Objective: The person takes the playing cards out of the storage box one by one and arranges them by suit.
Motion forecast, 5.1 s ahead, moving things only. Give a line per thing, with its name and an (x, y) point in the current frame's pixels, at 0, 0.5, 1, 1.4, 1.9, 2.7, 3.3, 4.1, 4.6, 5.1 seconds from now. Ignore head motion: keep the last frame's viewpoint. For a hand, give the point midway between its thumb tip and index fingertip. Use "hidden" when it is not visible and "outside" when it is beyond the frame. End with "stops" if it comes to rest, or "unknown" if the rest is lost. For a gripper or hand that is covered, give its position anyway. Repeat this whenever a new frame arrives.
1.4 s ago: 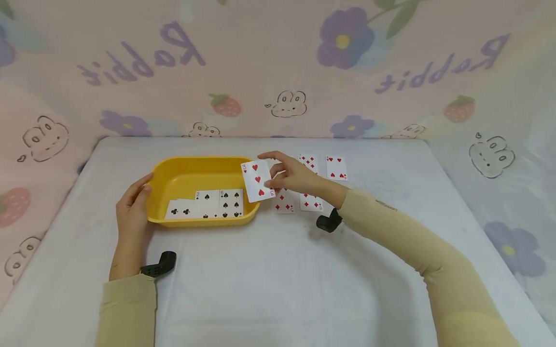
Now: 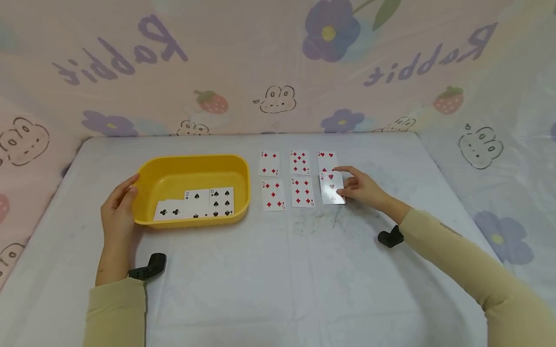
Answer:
six of spades card: (222, 201) (222, 201) (222, 201) (222, 201) (222, 201) (222, 201) (220, 201) (214, 193) (247, 171) (301, 164)
right hand: (338, 183) (340, 185) (306, 157) (260, 153) (223, 162) (213, 194) (215, 201) (212, 180) (248, 156) (301, 150)

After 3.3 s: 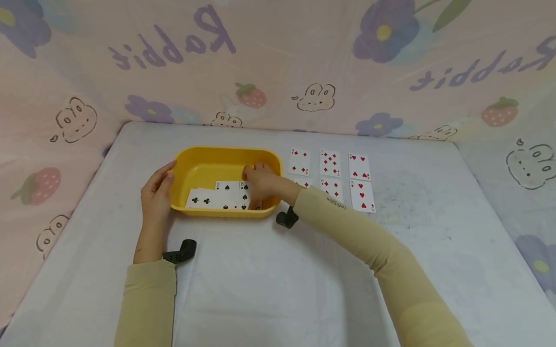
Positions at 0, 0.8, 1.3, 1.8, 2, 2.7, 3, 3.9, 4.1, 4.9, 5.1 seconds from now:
six of spades card: (250, 196) (247, 187) (283, 169) (338, 166) (355, 166) (390, 166) (387, 166) stops
right hand: (246, 195) (246, 174) (285, 154) (338, 151) (352, 152) (385, 153) (387, 158) (377, 149) (363, 145) (288, 146) (263, 150)

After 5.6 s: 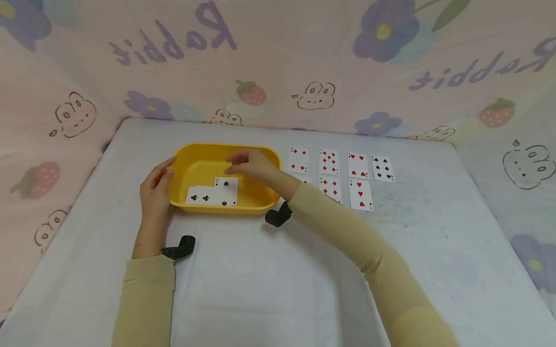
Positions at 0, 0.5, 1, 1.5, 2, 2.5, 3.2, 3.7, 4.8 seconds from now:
two of spades card: (226, 192) (226, 192) (227, 191) (230, 183) (253, 163) (302, 158) (373, 176) (393, 191) (392, 197)
right hand: (228, 166) (223, 185) (227, 189) (230, 167) (258, 145) (307, 141) (376, 159) (394, 176) (385, 170)

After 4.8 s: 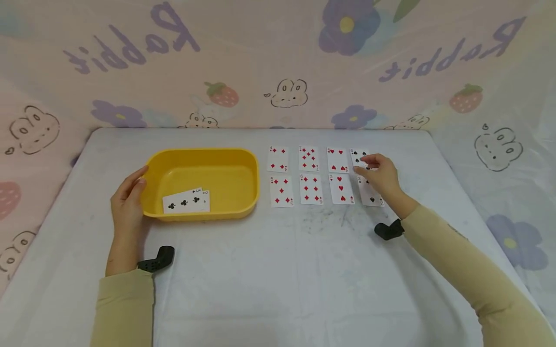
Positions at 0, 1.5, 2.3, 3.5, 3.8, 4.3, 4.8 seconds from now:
three of clubs card: (183, 202) (183, 202) (183, 204) (211, 176) (231, 163) (274, 157) (319, 149)
right hand: (362, 164) (192, 162) (181, 199) (217, 170) (239, 157) (281, 147) (330, 140)

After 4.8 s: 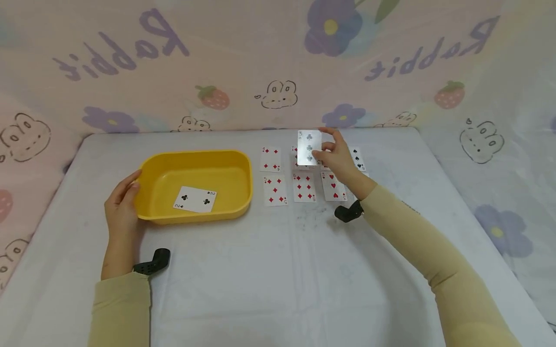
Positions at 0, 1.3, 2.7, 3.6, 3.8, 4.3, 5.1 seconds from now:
three of clubs card: (309, 147) (378, 155) (374, 159) stops
right hand: (320, 139) (391, 148) (338, 148) (244, 152) (227, 157) (196, 175) (189, 198)

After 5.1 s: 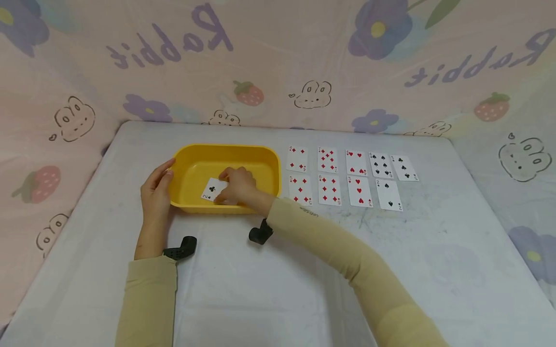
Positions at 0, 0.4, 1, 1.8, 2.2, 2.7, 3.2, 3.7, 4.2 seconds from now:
two of clubs card: (220, 192) (222, 192) (228, 182) (273, 167) (299, 169) (342, 174) (376, 182) (405, 185) (418, 194)
right hand: (218, 190) (222, 192) (230, 171) (278, 155) (307, 158) (352, 164) (387, 170) (420, 175) (430, 185)

